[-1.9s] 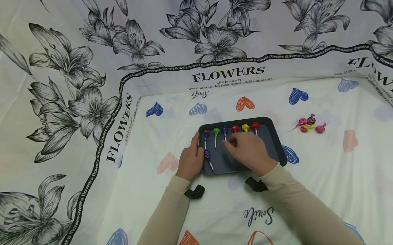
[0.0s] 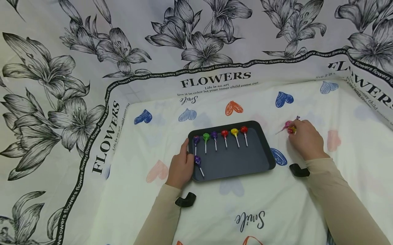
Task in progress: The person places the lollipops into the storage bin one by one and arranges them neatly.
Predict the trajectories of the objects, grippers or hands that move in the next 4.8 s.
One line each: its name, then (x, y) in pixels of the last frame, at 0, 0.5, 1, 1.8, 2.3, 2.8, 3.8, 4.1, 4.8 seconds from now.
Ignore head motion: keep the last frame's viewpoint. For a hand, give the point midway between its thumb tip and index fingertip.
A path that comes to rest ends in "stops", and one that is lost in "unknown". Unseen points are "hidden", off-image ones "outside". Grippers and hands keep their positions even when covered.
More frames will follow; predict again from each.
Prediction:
yellow lollipop: (293, 129) (291, 128) (286, 128) (269, 131) (254, 139) (239, 147) (220, 157) (215, 157) (208, 157)
right hand: (290, 131) (288, 130) (281, 130) (266, 132) (251, 139) (234, 148) (216, 160) (210, 161) (205, 161)

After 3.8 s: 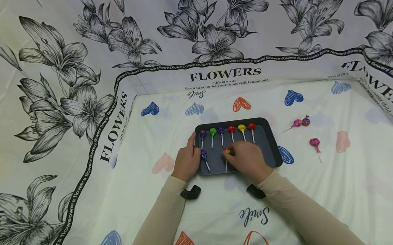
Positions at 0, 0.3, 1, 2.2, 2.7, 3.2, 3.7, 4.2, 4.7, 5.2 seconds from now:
yellow lollipop: (227, 152) (222, 153) (215, 152) stops
deep pink lollipop: (315, 143) (315, 143) (315, 143) (315, 143) (315, 143) (316, 142) (316, 141) (317, 141) (310, 135) (295, 130)
right hand: (223, 156) (217, 156) (212, 156) (234, 143) (264, 132) (294, 130) (315, 138) (311, 141) (304, 135) (290, 131)

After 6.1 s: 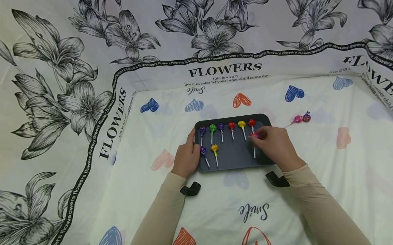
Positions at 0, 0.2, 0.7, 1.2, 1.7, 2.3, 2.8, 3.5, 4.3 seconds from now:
deep pink lollipop: (254, 137) (249, 139) (235, 145) (225, 148) stops
right hand: (249, 139) (244, 141) (229, 148) (219, 150) (219, 149) (221, 154) (221, 154) (238, 141) (274, 122)

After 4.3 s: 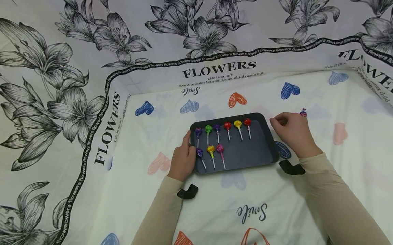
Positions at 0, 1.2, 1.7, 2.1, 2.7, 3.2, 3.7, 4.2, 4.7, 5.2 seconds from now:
light pink lollipop: (293, 117) (293, 117) (293, 117) (290, 114) (262, 126) (246, 135) (236, 144) stops
right hand: (269, 121) (290, 117) (289, 117) (287, 114) (259, 126) (241, 137) (231, 145) stops

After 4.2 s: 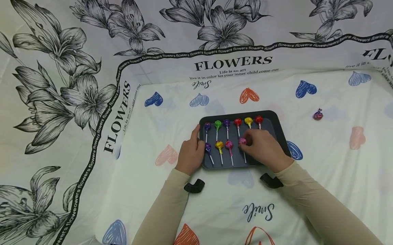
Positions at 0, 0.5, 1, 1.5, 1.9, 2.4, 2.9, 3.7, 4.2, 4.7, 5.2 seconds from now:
purple and red lollipop: (318, 116) (318, 116) (318, 116) (318, 116) (318, 116) (318, 116) (318, 116) (318, 118) (319, 120) (317, 122) (310, 124)
right hand: (238, 145) (239, 143) (240, 143) (252, 138) (267, 128) (286, 119) (314, 118) (316, 117) (314, 123) (310, 126) (301, 128)

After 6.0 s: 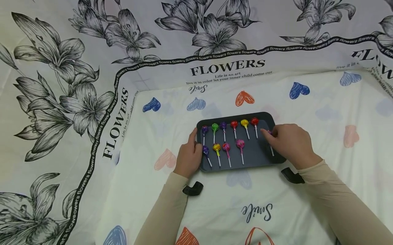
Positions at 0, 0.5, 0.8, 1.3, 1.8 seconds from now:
purple and red lollipop: (270, 134) (261, 140) stops
right hand: (264, 139) (256, 145) (256, 147) stops

